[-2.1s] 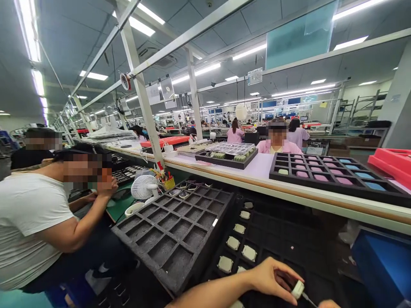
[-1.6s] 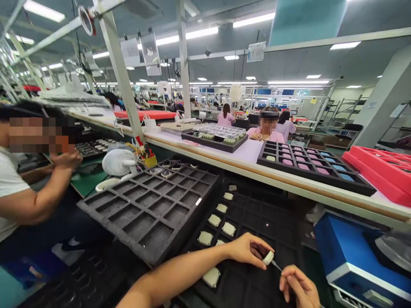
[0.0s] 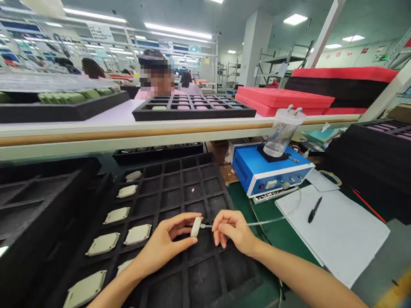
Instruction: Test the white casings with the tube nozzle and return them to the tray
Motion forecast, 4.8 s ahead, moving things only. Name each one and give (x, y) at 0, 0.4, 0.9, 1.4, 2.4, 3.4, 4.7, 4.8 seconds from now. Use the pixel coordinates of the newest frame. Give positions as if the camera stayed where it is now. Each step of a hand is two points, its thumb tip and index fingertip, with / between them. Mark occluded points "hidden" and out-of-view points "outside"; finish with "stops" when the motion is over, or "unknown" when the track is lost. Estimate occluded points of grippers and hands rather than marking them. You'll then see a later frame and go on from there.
white watch casing: (196, 227) (196, 226) (196, 227) (197, 227) (196, 228) (196, 228) (159, 199) (152, 191)
clear tube with nozzle: (257, 223) (257, 222) (258, 223) (257, 223) (257, 223) (258, 223) (267, 225) (267, 223)
left hand: (198, 238)/(201, 217) (199, 239)/(201, 217) (200, 239)/(201, 216) (200, 239)/(202, 218) (200, 240)/(202, 217) (199, 240)/(202, 218) (161, 195)/(162, 191) (154, 189)/(152, 186)

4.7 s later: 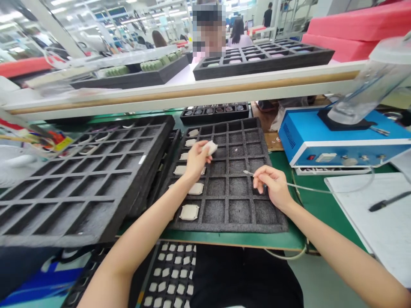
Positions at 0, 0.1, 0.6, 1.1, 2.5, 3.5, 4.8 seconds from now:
white watch casing: (210, 148) (205, 142) (205, 155) (202, 155) stops
white watch casing: hidden hidden hidden hidden (184, 205) (224, 163) (237, 169)
clear tube with nozzle: (305, 188) (306, 187) (273, 184) (267, 186) (297, 187) (293, 186) (283, 185)
left hand: (212, 144)/(213, 143) (207, 140)/(205, 139) (200, 153)/(203, 150) (123, 226)/(138, 219) (172, 208)/(204, 181) (225, 165)/(229, 160) (240, 179)/(243, 165)
right hand: (257, 175)/(255, 178) (257, 176)/(255, 179) (258, 179)/(255, 179) (253, 181)/(253, 182) (251, 181)/(250, 185) (251, 181)/(249, 185) (255, 176)/(252, 179)

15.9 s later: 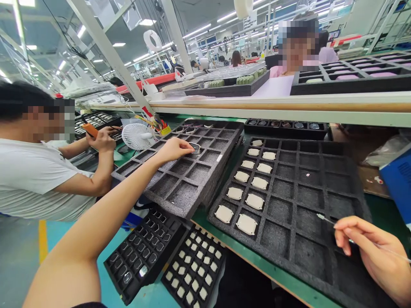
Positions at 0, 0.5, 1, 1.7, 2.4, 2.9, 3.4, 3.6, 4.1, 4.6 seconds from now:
white watch casing: (194, 150) (204, 149) (190, 157) (191, 156) (192, 156) (198, 152) (360, 233) (365, 211) (316, 189) (322, 198)
clear tube with nozzle: hidden hidden (401, 258) outside outside outside outside outside outside outside
left hand: (196, 153)/(194, 153) (203, 150)/(202, 151) (187, 151)/(183, 149) (261, 96)/(257, 93) (194, 143)/(200, 141) (204, 163)/(209, 152) (361, 260)/(404, 228) (363, 225)/(387, 198) (319, 198)/(323, 184) (325, 210)/(327, 193)

